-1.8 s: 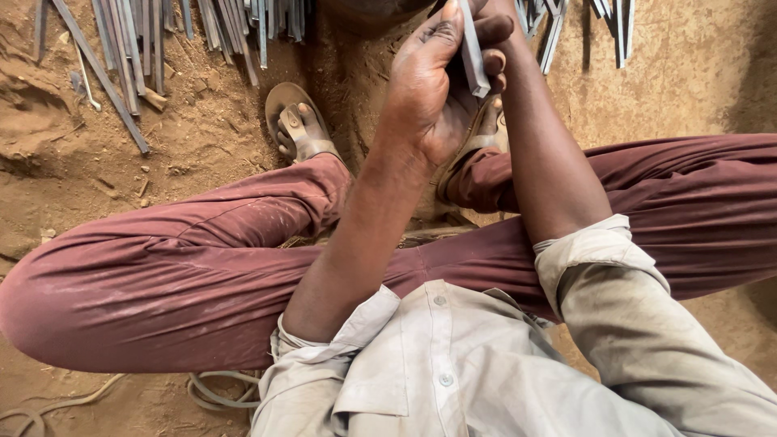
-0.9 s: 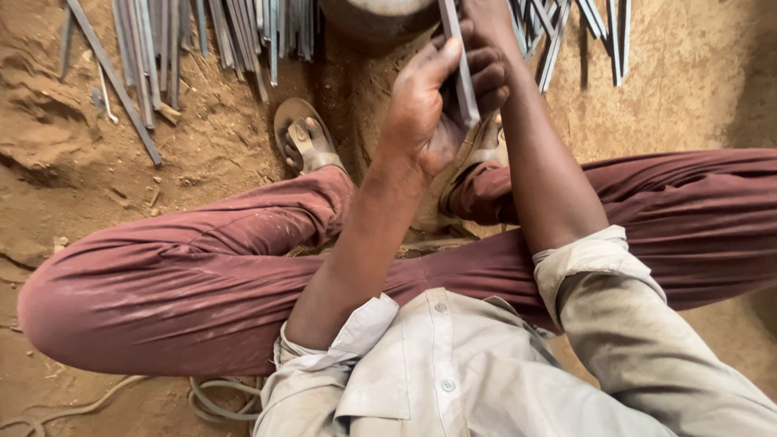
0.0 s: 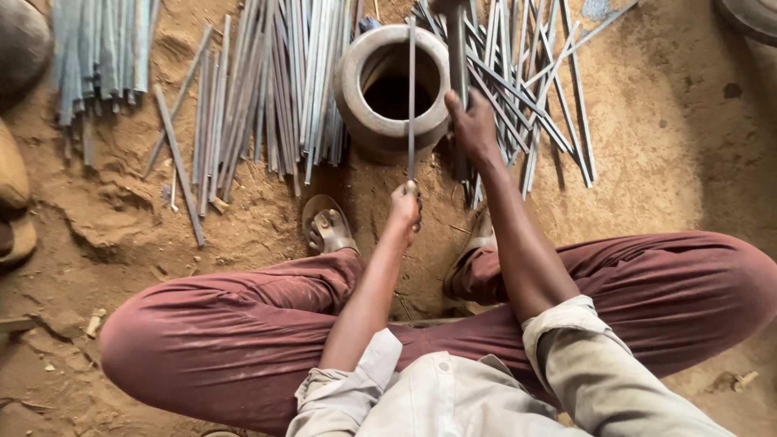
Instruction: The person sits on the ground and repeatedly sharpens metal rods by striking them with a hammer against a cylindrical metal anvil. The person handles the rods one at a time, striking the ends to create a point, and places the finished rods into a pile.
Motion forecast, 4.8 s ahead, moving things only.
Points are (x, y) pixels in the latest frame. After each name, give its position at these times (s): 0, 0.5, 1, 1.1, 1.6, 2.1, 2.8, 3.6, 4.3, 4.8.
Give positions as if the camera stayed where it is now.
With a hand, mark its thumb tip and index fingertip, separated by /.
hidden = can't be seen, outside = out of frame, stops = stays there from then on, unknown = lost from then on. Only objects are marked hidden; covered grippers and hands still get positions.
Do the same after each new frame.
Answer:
hammer with metal pipe handle: (458, 67) (456, 54) (453, 56) (456, 64) (450, 70) (436, 84) (436, 84) (444, 92) (447, 82) (448, 81)
square steel rod: (412, 109) (413, 107) (409, 109) (410, 113) (408, 110) (415, 70) (489, 79) (479, 77) stops
square steel rod: hidden hidden hidden hidden hidden hidden hidden hidden (251, 66) (248, 50)
left hand: (413, 185)/(420, 195) (411, 183)/(418, 198) (410, 188)/(417, 199) (410, 185)/(414, 199) (409, 168)/(430, 176) (423, 147)/(442, 160) (519, 115)/(500, 119) (240, 162)/(238, 159) (251, 136)/(250, 131) (243, 132)/(242, 124)
right hand: (452, 91)/(452, 99) (453, 76)/(451, 91) (453, 80)/(455, 95) (457, 84)/(456, 101) (448, 104)/(455, 112) (430, 108)/(440, 107) (430, 108)/(440, 115) (435, 110)/(443, 116) (438, 106)/(444, 117) (441, 106)/(445, 119)

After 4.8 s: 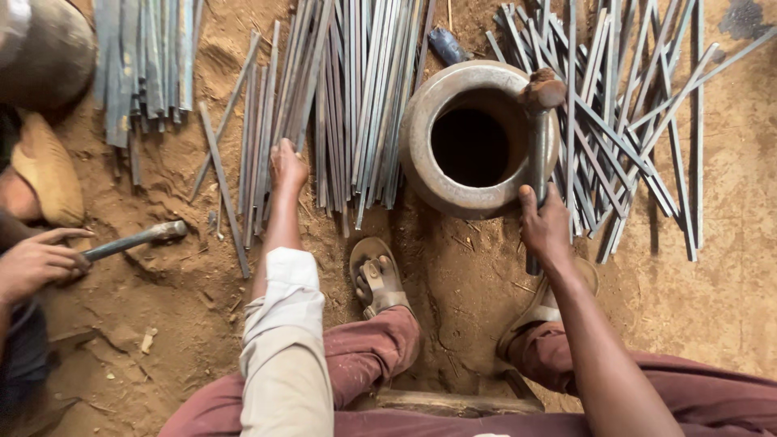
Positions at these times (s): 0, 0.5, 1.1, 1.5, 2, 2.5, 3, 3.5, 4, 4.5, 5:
hammer with metal pipe handle: (539, 158) (528, 164) (531, 160) (525, 171) (530, 165) (611, 175) (717, 192) (683, 174) (683, 165) (692, 131) (641, 106)
square steel rod: (311, 73) (381, 144) (461, 181) (461, 195) (466, 196) (459, 158) (474, 164) (463, 152) (459, 183) (462, 166) (469, 168)
left hand: (297, 162)/(296, 152) (383, 182)/(390, 174) (455, 251)/(458, 257) (430, 240)/(441, 247) (470, 277)/(458, 271) (518, 222)/(505, 229) (373, 119)/(381, 115) (416, 249)/(412, 250) (449, 246)/(457, 254) (449, 247)/(446, 257) (453, 246)/(451, 257)
right hand: (526, 188)/(527, 197) (517, 190)/(528, 187) (517, 188)/(521, 195) (516, 181)/(524, 177) (521, 174)/(527, 168) (636, 166)/(594, 183) (763, 170)/(695, 176) (736, 154)/(679, 161) (651, 177)/(647, 160) (625, 153)/(625, 154) (628, 116)/(620, 106)

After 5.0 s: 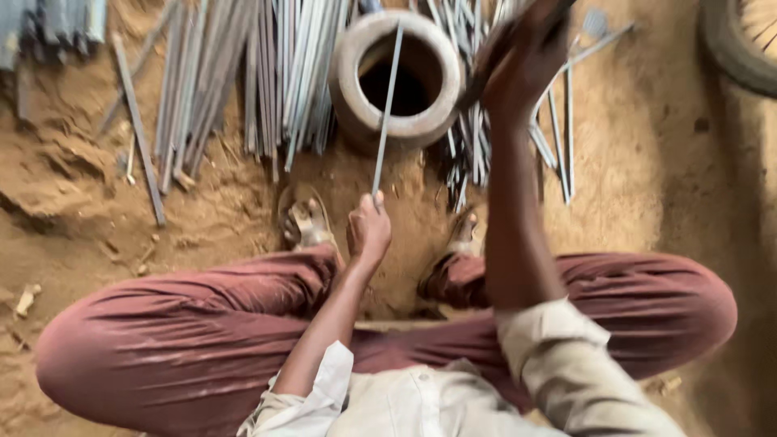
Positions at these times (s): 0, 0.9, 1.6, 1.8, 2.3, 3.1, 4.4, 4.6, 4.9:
hammer with metal pipe handle: (522, 30) (513, 30) (464, 73) (459, 72) (498, 34) (475, 46) (456, 64) (494, 43) (469, 23)
square steel rod: (387, 115) (389, 104) (376, 130) (375, 127) (363, 113) (364, 104) (355, 108) (351, 112) (356, 93)
left hand: (378, 193)/(377, 207) (379, 191)/(374, 206) (370, 192)/(378, 217) (369, 192)/(376, 211) (337, 195)/(336, 210) (342, 191)/(340, 206) (341, 185)/(340, 204) (331, 187)/(324, 202) (336, 180)/(334, 195)
right hand: (512, 37)/(508, 35) (474, 23)/(481, 26) (454, 92)/(469, 99) (448, 94)/(456, 101) (491, 4)/(485, 3) (494, 4)/(475, 24) (450, 69)/(448, 88) (487, 15)/(478, 31) (452, 9)/(453, 10)

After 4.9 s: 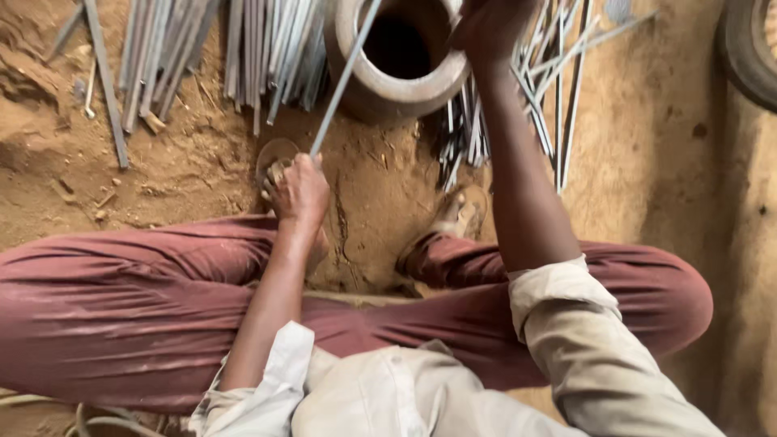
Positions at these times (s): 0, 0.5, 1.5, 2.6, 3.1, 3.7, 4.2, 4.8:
hammer with metal pipe handle: (474, 15) (446, 50) (440, 52) (449, 61) (450, 61) (456, 52) (448, 40) (461, 46)
square steel rod: (346, 73) (356, 89) (389, 110) (397, 120) (399, 125) (383, 125) (381, 120) (390, 125)
left hand: (314, 164)/(310, 179) (337, 168)/(335, 190) (392, 168)/(424, 160) (395, 184)/(415, 166) (401, 196)/(413, 175) (391, 213)/(391, 205) (390, 211)/(390, 203) (400, 209)/(393, 201)
right hand: outside (439, 63)/(443, 79) (436, 69)/(434, 88) (442, 73)/(438, 88) (443, 75)/(440, 89) (461, 27)/(450, 38) (442, 39)/(438, 52) (472, 16)/(456, 33)

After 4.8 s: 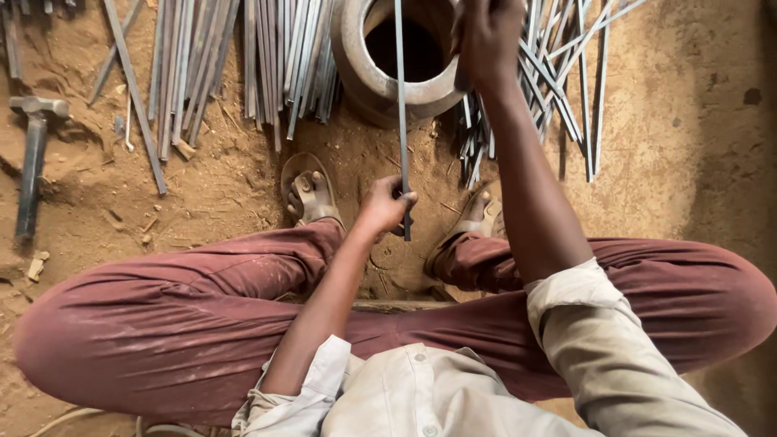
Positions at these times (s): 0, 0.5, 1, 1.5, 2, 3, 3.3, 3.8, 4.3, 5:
hammer with metal pipe handle: (469, 18) (481, 9) (463, 17) (472, 18) (480, 46) (472, 64) (474, 63) (474, 58) (477, 66) (474, 74)
square steel rod: (402, 109) (405, 105) (401, 105) (401, 99) (421, 89) (423, 87) (422, 91) (402, 96) (426, 80) (425, 86)
left hand: (417, 193)/(410, 187) (416, 191)/(403, 190) (415, 191)/(398, 189) (419, 180)/(421, 177) (431, 144)/(448, 143) (413, 116)/(449, 110) (412, 118)/(448, 111) (411, 163)/(418, 166) (418, 84)/(453, 85) (411, 89)/(446, 86)
right hand: outside/(462, 6) outside/(482, 8) (455, 27)/(458, 39) (464, 38)/(472, 44) (456, 71)/(477, 71) (454, 83)/(476, 81) (452, 81)/(477, 79) (452, 80)/(477, 79) (458, 82)/(481, 78) (457, 85)/(478, 81)

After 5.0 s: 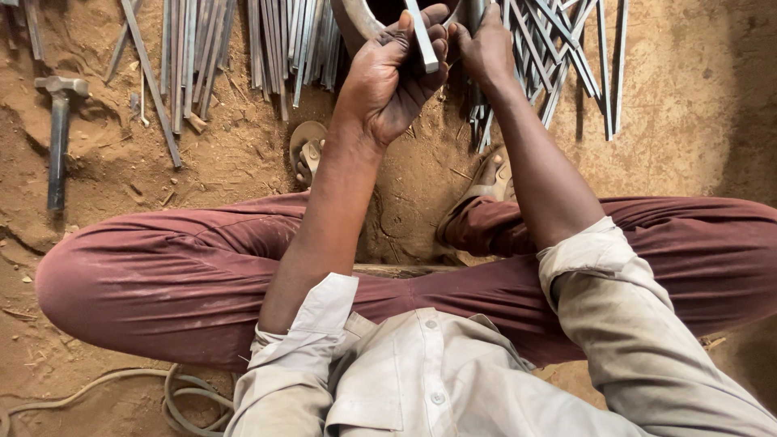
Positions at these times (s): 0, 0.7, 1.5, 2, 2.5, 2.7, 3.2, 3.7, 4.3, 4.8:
hammer with metal pipe handle: (476, 12) outside outside (466, 1) outside outside outside outside (463, 0) (494, 59)
square steel rod: (414, 12) outside (410, 46) (401, 61) (401, 52) (400, 51) (403, 54) (402, 50) (396, 45) (381, 63)
left hand: (399, 16)/(436, 11) (408, 29)/(440, 23) (434, 105)/(434, 114) (424, 130)/(413, 132) (424, 127)/(417, 129) (427, 127)/(418, 127) (428, 126)/(420, 128) (439, 127)/(430, 119) (450, 134)/(439, 112) (457, 127)/(446, 99)
right hand: (458, 27)/(482, 20) (462, 23)/(484, 19) (453, 30)/(483, 27) (446, 37)/(478, 32) (446, 32)/(474, 29) (447, 33)/(476, 27) (447, 33)/(478, 29) (445, 34)/(474, 37) (437, 33)/(467, 36) (475, 52)/(476, 76)

